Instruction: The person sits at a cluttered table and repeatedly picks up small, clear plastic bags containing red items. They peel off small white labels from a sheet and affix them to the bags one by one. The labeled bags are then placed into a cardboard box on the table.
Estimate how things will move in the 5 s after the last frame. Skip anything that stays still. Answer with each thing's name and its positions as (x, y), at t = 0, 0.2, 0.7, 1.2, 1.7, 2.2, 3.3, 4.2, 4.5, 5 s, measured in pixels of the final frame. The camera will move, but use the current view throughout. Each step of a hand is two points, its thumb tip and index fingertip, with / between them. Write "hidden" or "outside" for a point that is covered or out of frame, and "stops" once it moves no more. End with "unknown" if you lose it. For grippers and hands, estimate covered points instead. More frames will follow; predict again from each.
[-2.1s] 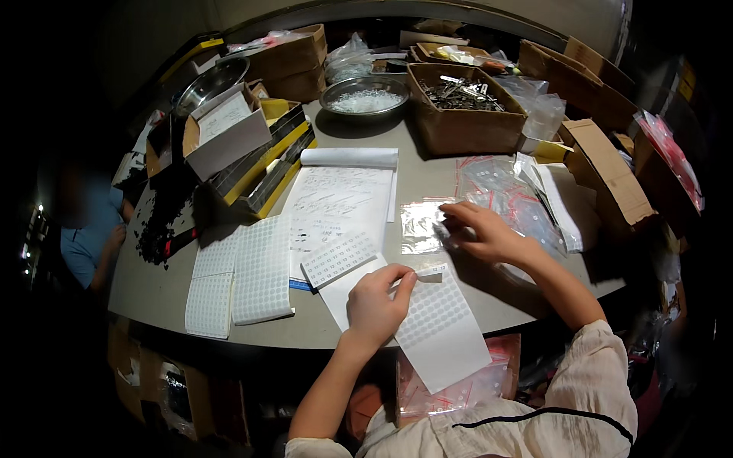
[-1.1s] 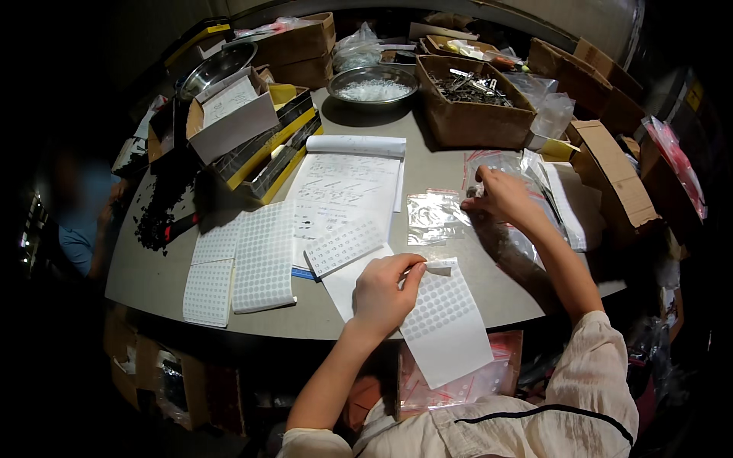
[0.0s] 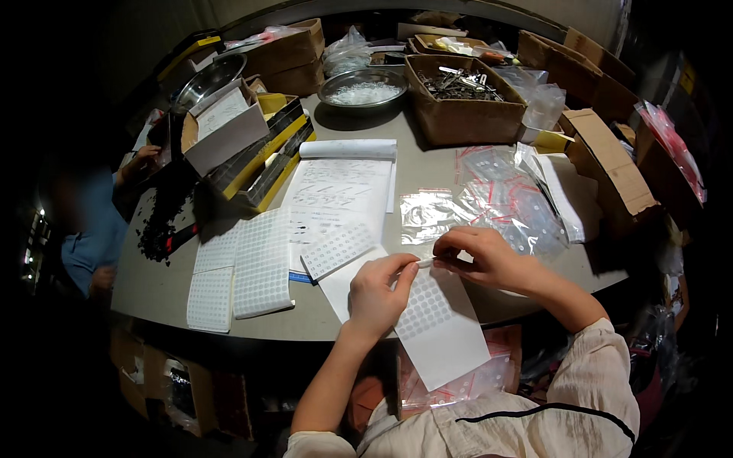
large white label sheet: (441, 324) (437, 320) (437, 324) (440, 322) (439, 321) (440, 306) (335, 187) (292, 185) (273, 204) (289, 212)
folded white number label sheet: (341, 261) (341, 261) (341, 261) (341, 261) (341, 261) (341, 261) (341, 261) (341, 261) (341, 261) (366, 277)
left hand: (413, 266)/(411, 261) (413, 268)/(411, 266) (414, 269)/(410, 269) (414, 266)/(410, 267) (413, 265)/(410, 265) (396, 256)/(395, 253) (234, 185)/(269, 154) (245, 223)/(250, 215) (267, 238)/(263, 219) (341, 273)/(326, 252)
right hand: (446, 271)/(441, 254) (442, 267)/(442, 258) (456, 285)/(445, 276) (439, 213)/(443, 204) (413, 216)/(415, 204) (442, 252)/(443, 256) (465, 213)/(459, 218) (451, 232)/(445, 235) (443, 255)/(441, 246) (478, 310)/(467, 291)

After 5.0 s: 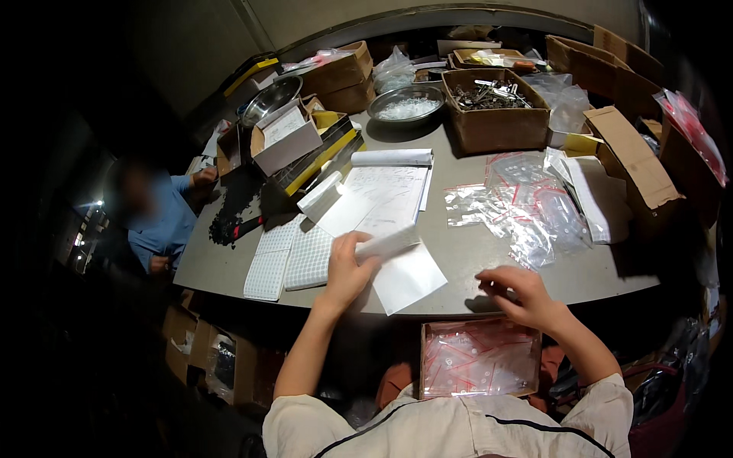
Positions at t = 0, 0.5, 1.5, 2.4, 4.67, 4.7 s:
folded white number label sheet: (401, 266) (453, 305) (492, 314) (480, 321) (478, 335) (478, 337)
left hand: (378, 260)/(367, 241) (438, 290)/(433, 268) (484, 303)/(483, 271) (447, 287)/(457, 267) (477, 304)/(476, 303) (476, 304)/(475, 302)
right hand: (491, 298)/(480, 278) (471, 297)/(469, 252) (518, 307)/(520, 285) (545, 318)/(515, 299) (495, 318)/(492, 310) (496, 318)/(493, 306)

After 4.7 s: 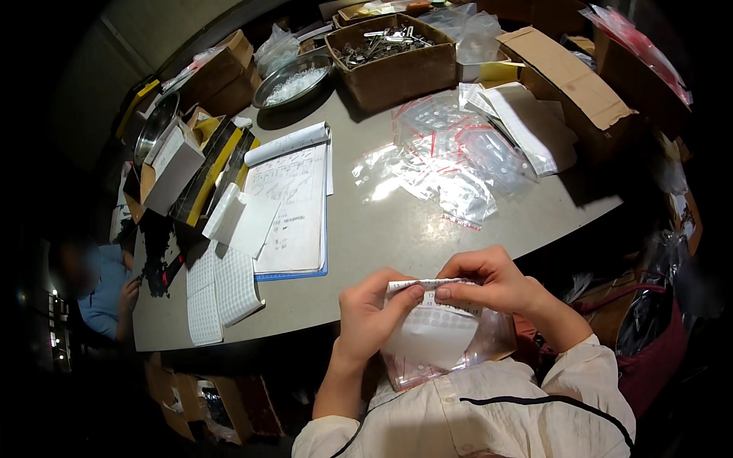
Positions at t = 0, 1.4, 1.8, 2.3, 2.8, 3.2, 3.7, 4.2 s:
folded white number label sheet: (433, 321) (397, 315) (414, 339) (382, 318) (384, 306) (395, 304) (409, 310) (404, 305)
small clear zip bag: (470, 203) (444, 243) (437, 259) (461, 307) hidden hidden hidden hidden
small clear zip bag: hidden hidden hidden (474, 210) (460, 240) (465, 236) hidden hidden
left hand: (418, 289)/(416, 286) (383, 291)/(383, 288) (422, 322)/(421, 312) (355, 289)/(364, 277) (348, 279)/(359, 268) (358, 278)/(370, 272) (386, 284)/(393, 277) (382, 258)/(393, 262)
right hand: (447, 296)/(439, 283) (475, 245)/(475, 241) (458, 253)/(456, 238) (472, 271)/(468, 252) (478, 244)/(474, 231) (472, 244)/(474, 227) (445, 272)/(443, 259) (451, 278)/(442, 269)

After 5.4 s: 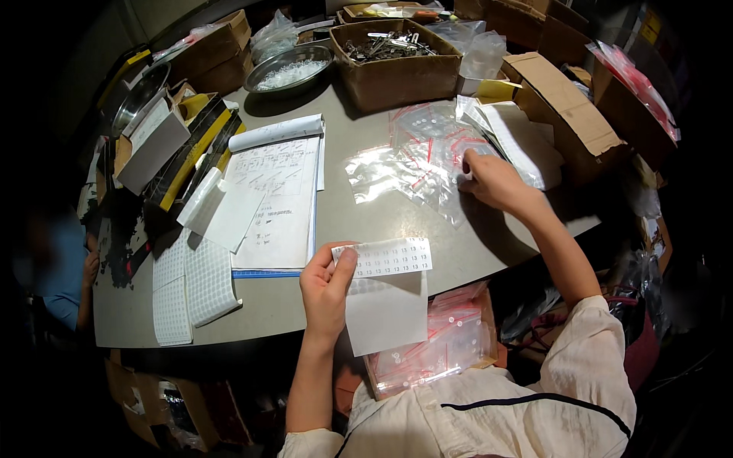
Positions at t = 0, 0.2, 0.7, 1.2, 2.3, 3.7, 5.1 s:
folded white number label sheet: (387, 293) (382, 293) (388, 307) (390, 301) (354, 290) (362, 320) (357, 299)
small clear zip bag: (449, 197) (451, 223) (448, 242) (441, 277) (441, 277) hidden hidden
left hand: (349, 250)/(357, 248) (340, 252)/(346, 252) (359, 263)/(360, 267) (352, 255)/(356, 261) (296, 258)/(307, 255) (326, 261)/(330, 271) (314, 259)/(322, 256)
right hand: (463, 188)/(471, 173) (467, 233)/(480, 194) (429, 263)/(428, 249) (454, 229)/(450, 219) (436, 222)/(432, 210) (355, 272)/(347, 262) (407, 173)/(412, 152)

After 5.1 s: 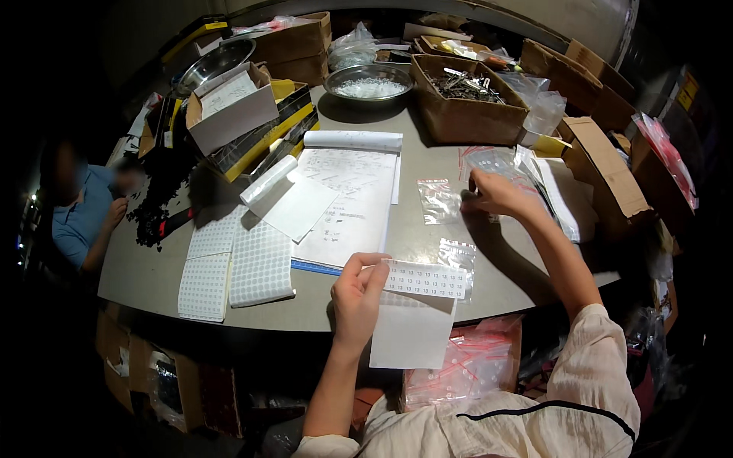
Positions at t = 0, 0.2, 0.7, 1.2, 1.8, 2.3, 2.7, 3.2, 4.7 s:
folded white number label sheet: (416, 310) (418, 315) (415, 324) (413, 307) (397, 309) (457, 342) (459, 341) (417, 320) (415, 314)
left hand: (384, 265)/(390, 264) (389, 268)/(391, 270) (390, 267)/(390, 271) (373, 261)/(376, 265) (340, 258)/(350, 255) (440, 287)/(439, 292) (446, 280)/(449, 284) (379, 262)/(385, 266) (366, 261)/(374, 264)
right hand: (467, 207)/(475, 189) (462, 243)/(468, 220) (418, 276)/(408, 256) (450, 206)/(445, 181) (501, 339)/(481, 340) (466, 297)/(472, 284) (469, 295)/(473, 284) (525, 292)/(519, 269) (550, 241)/(562, 244)

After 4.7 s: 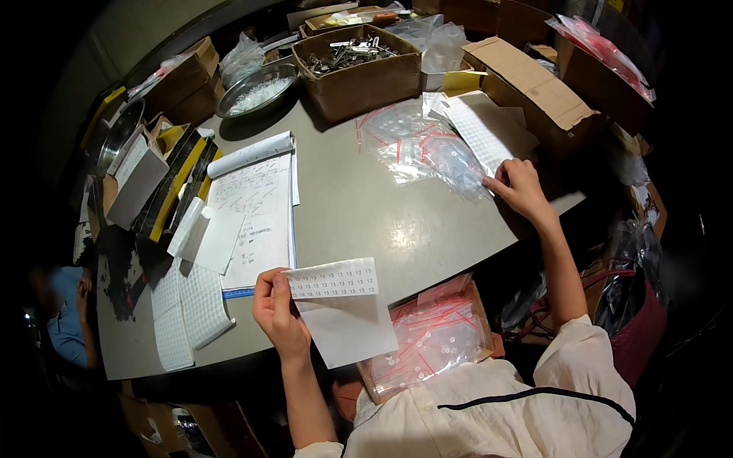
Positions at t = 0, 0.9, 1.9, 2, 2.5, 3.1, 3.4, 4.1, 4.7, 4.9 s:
folded white number label sheet: (344, 309) (375, 306) (405, 326) (402, 329) (385, 314) (381, 325) (382, 323) (353, 306) (349, 304) (348, 304)
left hand: (277, 274)/(287, 275) (319, 282)/(323, 276) (346, 310)/(356, 290) (340, 313)/(351, 290) (363, 294)/(345, 272) (361, 288)/(357, 289) (360, 280)/(355, 284) (318, 260)/(319, 268) (308, 264)/(309, 270) (304, 264)/(306, 270)
right hand: (486, 181)/(502, 178) (407, 293)/(386, 249) (427, 284)/(397, 279) (440, 286)/(399, 284) (421, 301)/(386, 260) (412, 282)/(394, 265) (407, 279)/(389, 264) (414, 229)/(418, 216) (440, 262)/(448, 240) (439, 241)/(440, 218)

